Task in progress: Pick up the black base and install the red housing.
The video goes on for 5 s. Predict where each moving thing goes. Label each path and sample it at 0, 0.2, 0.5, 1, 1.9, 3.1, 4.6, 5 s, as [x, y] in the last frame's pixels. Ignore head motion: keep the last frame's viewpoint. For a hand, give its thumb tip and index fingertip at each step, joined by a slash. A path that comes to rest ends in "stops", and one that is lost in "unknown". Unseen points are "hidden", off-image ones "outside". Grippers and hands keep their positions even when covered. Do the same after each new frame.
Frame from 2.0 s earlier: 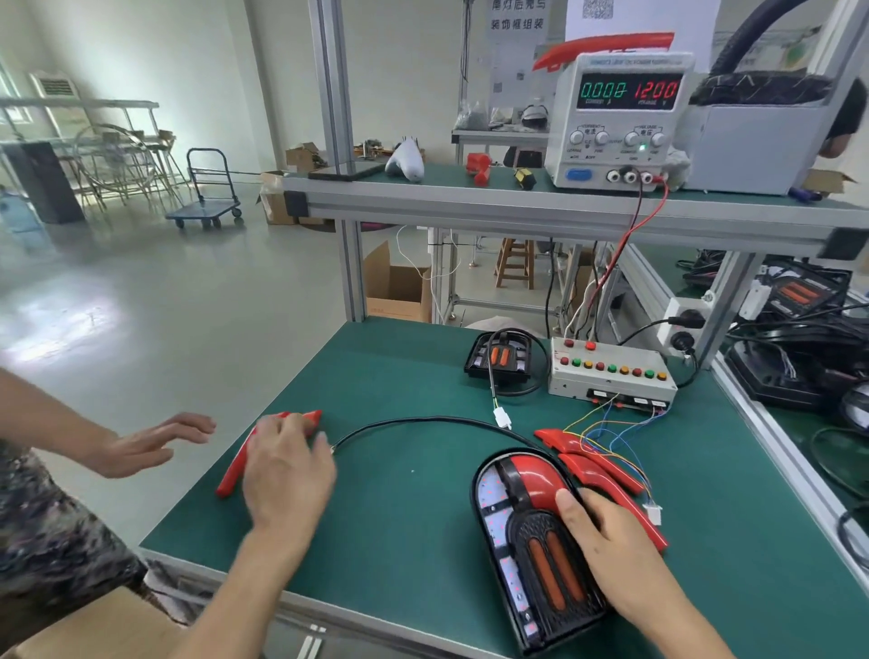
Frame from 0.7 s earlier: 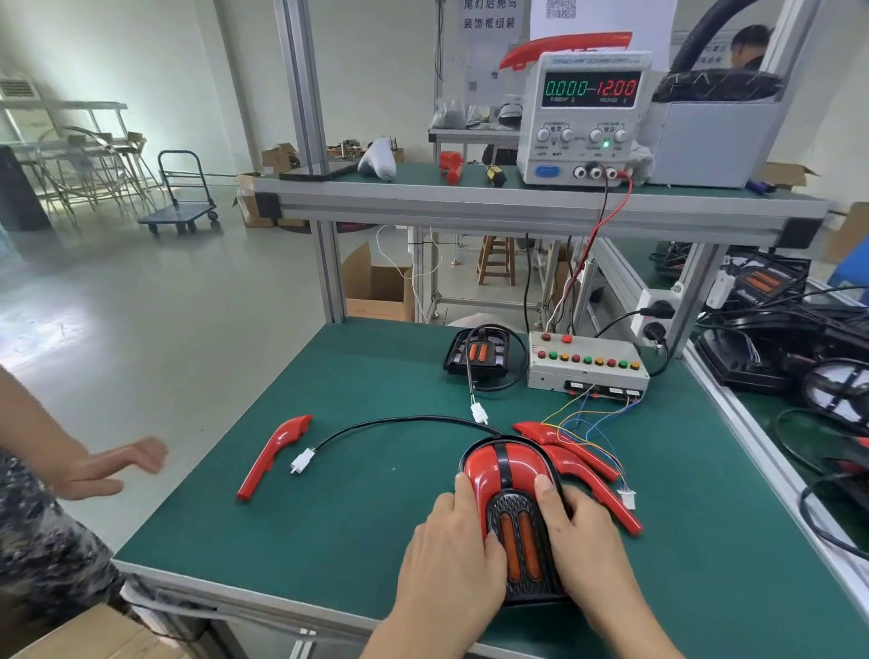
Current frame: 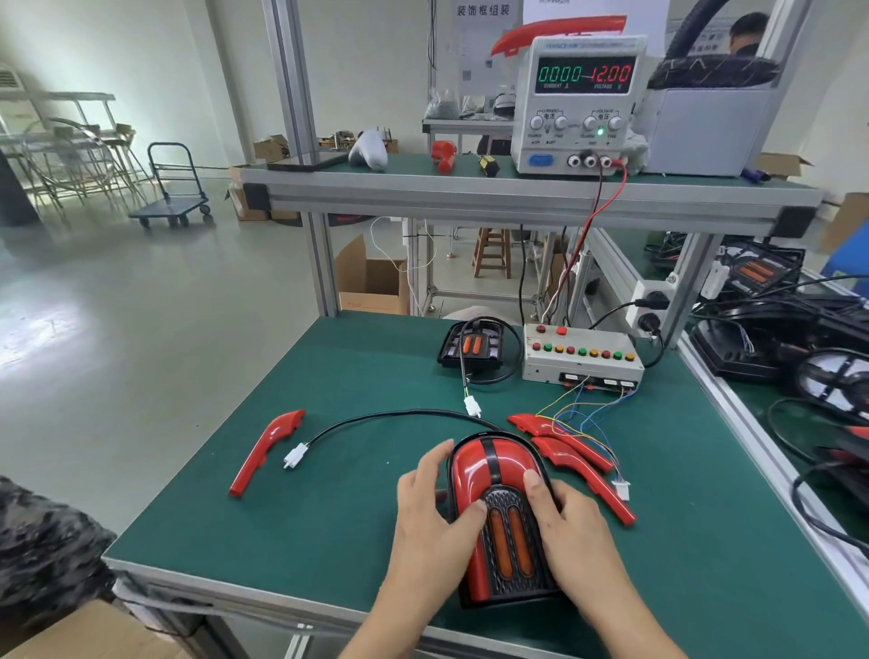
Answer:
black tail light base with cable: [502, 519] [505, 518] [504, 515] [520, 484] [513, 490] [506, 488] [497, 489] [490, 488]
curved red housing: [471, 500] [472, 497] [469, 496] [473, 477] [467, 489] [461, 488] [452, 493] [448, 496]
left hand: [483, 502]/[466, 447] [491, 497]/[475, 447] [498, 514]/[447, 437] [503, 484]/[488, 466] [450, 445]/[482, 454] [447, 444]/[473, 454] [454, 459]/[472, 461] [450, 457]/[464, 460]
right hand: [529, 468]/[518, 497] [530, 468]/[519, 503] [525, 462]/[511, 478] [497, 544]/[492, 556] [490, 545]/[482, 578] [482, 545]/[477, 574] [478, 549]/[475, 593] [488, 551]/[474, 559]

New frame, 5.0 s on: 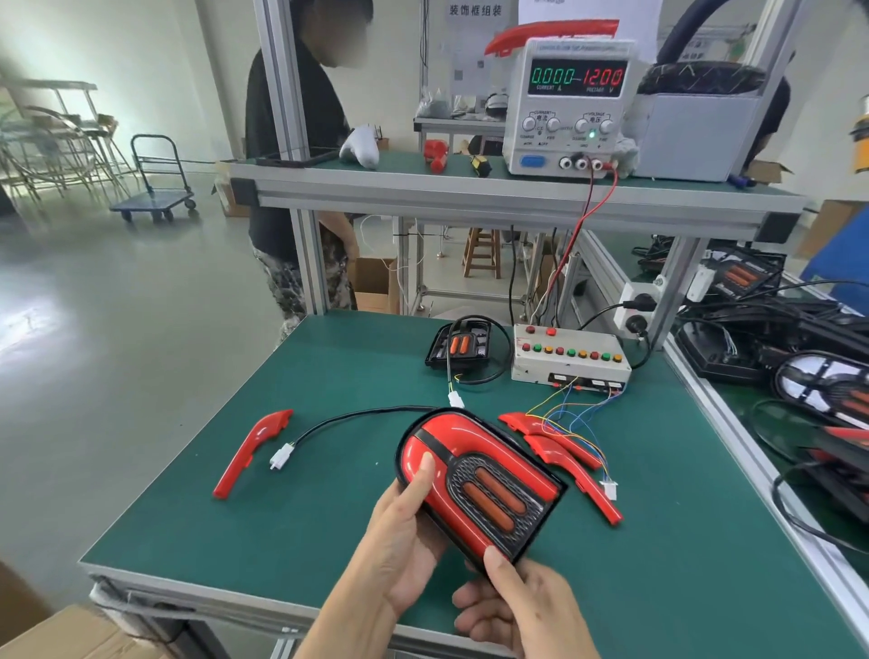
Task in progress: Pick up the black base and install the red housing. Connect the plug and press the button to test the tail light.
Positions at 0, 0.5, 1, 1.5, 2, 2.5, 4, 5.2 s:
black tail light base with cable: [479, 489] [486, 485] [487, 515] [582, 556] [578, 556] [580, 549] stops
curved red housing: [437, 497] [444, 497] [448, 519] [537, 561] stops
white test connector with colored wires: [608, 489] [608, 489] [608, 489] [608, 489] hidden hidden [604, 369] [599, 380]
left hand: [440, 458]/[454, 461] [465, 472]/[467, 460] [464, 483]/[468, 480] [343, 448]/[315, 435] [443, 447]/[435, 427] [553, 369]/[556, 392] [591, 357]/[586, 369] [593, 368]/[590, 378]
right hand: [477, 552]/[463, 559] [481, 553]/[466, 565] [545, 520]/[565, 482] [611, 556]/[623, 547] [610, 508]/[607, 472] [602, 467]/[583, 421] [614, 376]/[605, 387] [614, 391]/[601, 382]

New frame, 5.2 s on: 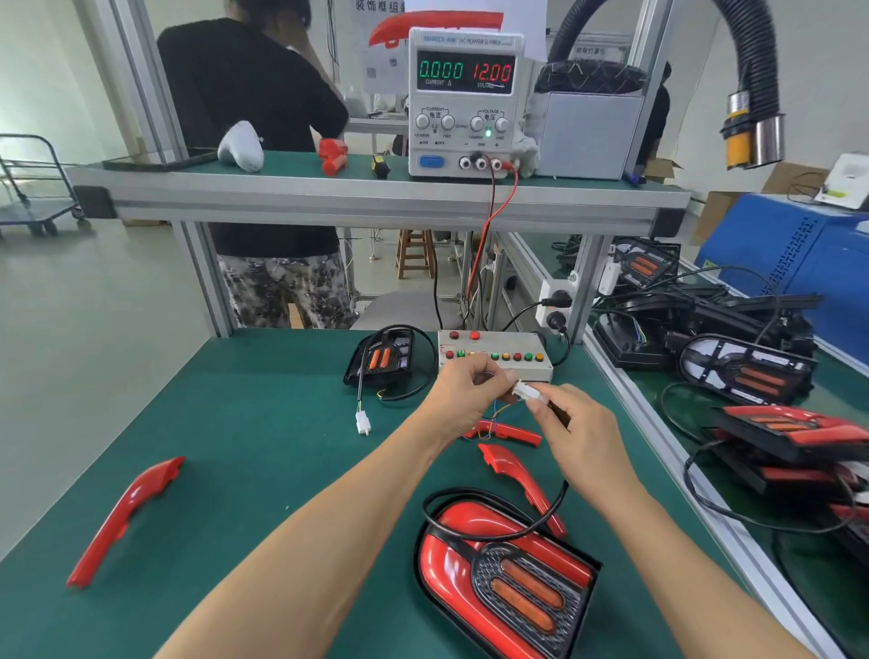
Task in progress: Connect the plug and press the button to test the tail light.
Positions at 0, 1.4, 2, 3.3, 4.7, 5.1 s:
white test connector with colored wires: [517, 389] [523, 405] [525, 408] [566, 443] stops
left hand: [511, 376]/[508, 387] [516, 405]/[519, 401] [519, 416]/[515, 404] [444, 392]/[454, 363] [454, 386]/[470, 352] [457, 387]/[470, 355]
right hand: [531, 400]/[519, 391] [526, 417]/[519, 404] [526, 420]/[521, 409] [563, 453]/[558, 457] stops

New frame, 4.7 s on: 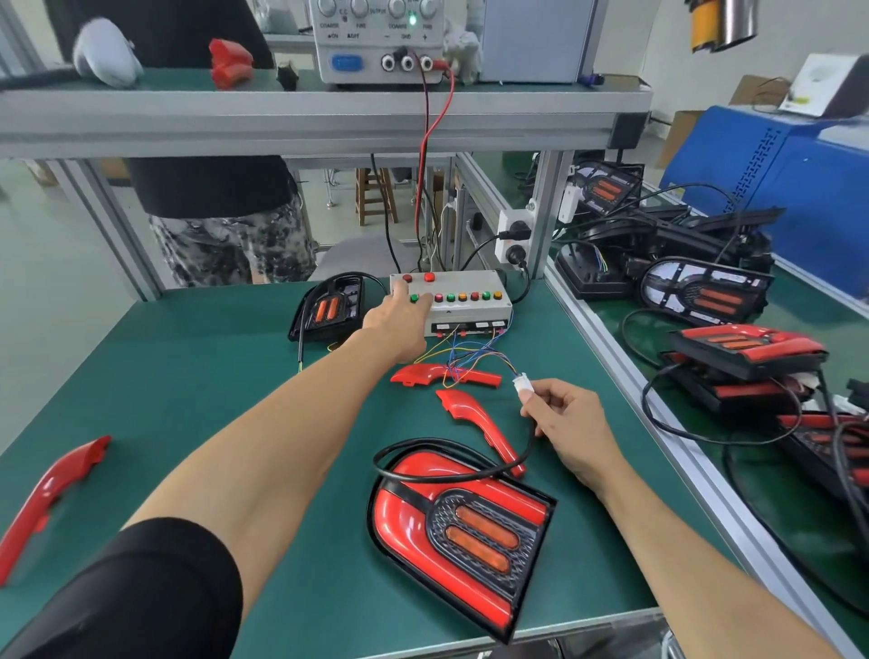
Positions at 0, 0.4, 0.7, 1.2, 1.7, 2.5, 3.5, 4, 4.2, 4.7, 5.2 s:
left hand: [407, 333]/[423, 295] [411, 334]/[423, 298] [409, 332]/[423, 298] [408, 333]/[424, 298] [409, 335]/[424, 298] [452, 325]/[469, 317] [461, 340]/[483, 314] [467, 336]/[477, 324] [465, 336]/[481, 319] [462, 336]/[478, 327] [506, 330]/[504, 333]

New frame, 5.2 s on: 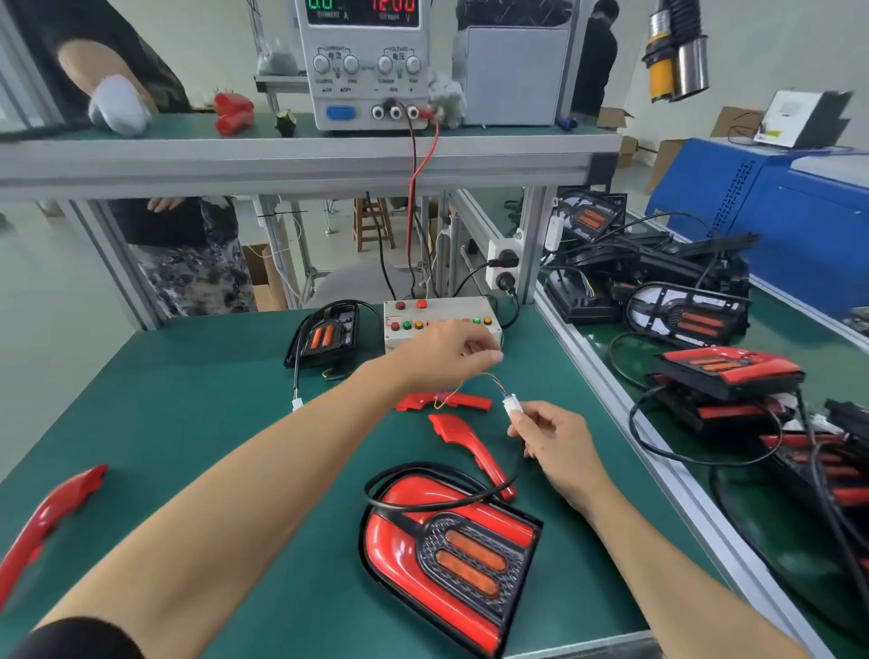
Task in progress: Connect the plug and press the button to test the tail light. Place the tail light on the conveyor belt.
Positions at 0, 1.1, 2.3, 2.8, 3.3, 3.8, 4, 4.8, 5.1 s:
black tail light base with cable: [452, 557] [452, 557] [446, 561] [478, 599] outside outside outside outside outside
curved red housing: [409, 571] [409, 571] [402, 574] [422, 588] outside outside outside outside outside
white test connector with colored wires: [511, 404] [470, 410] [478, 464] stops
left hand: [493, 356]/[492, 358] [459, 413]/[476, 397] [365, 586]/[349, 588] unknown
right hand: [511, 411]/[504, 417] [456, 424]/[489, 426] [491, 527]/[495, 533] outside/[541, 632] outside outside outside outside outside

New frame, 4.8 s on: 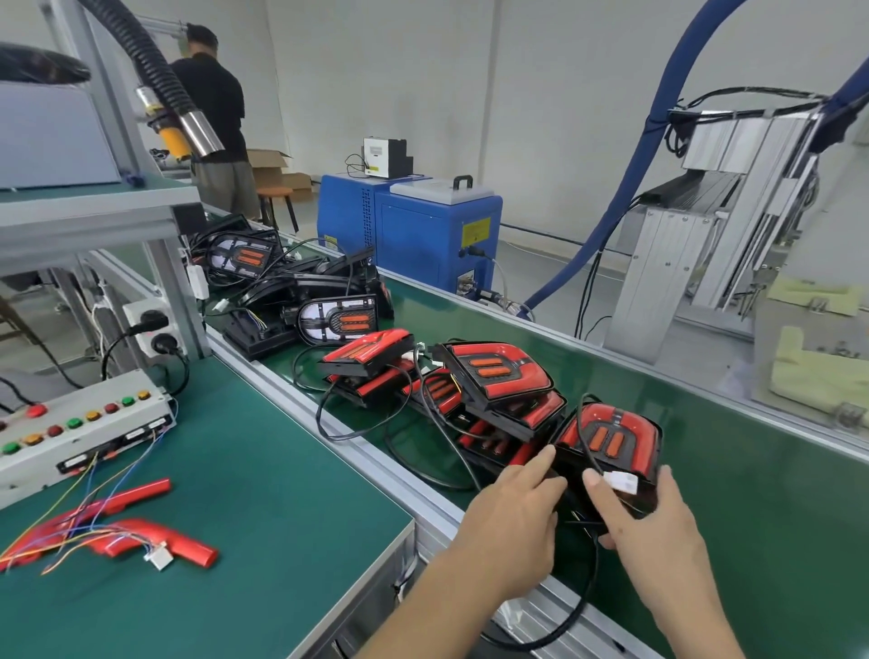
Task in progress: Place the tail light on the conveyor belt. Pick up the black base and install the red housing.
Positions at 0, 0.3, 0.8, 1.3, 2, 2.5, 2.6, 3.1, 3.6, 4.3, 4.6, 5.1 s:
curved red housing: [155, 538] [155, 538] [155, 538] [155, 538] [155, 538] [155, 538] [155, 538] [155, 538] [155, 538] [155, 538] [155, 538] [179, 510]
left hand: [547, 507]/[560, 469] [524, 516]/[537, 476] [428, 542]/[443, 508] outside outside outside outside outside outside outside outside outside
right hand: [586, 467]/[655, 461] [578, 487]/[672, 454] [497, 580]/[531, 499] outside outside outside outside outside outside outside [167, 519]/[168, 512] [180, 513]/[203, 524]

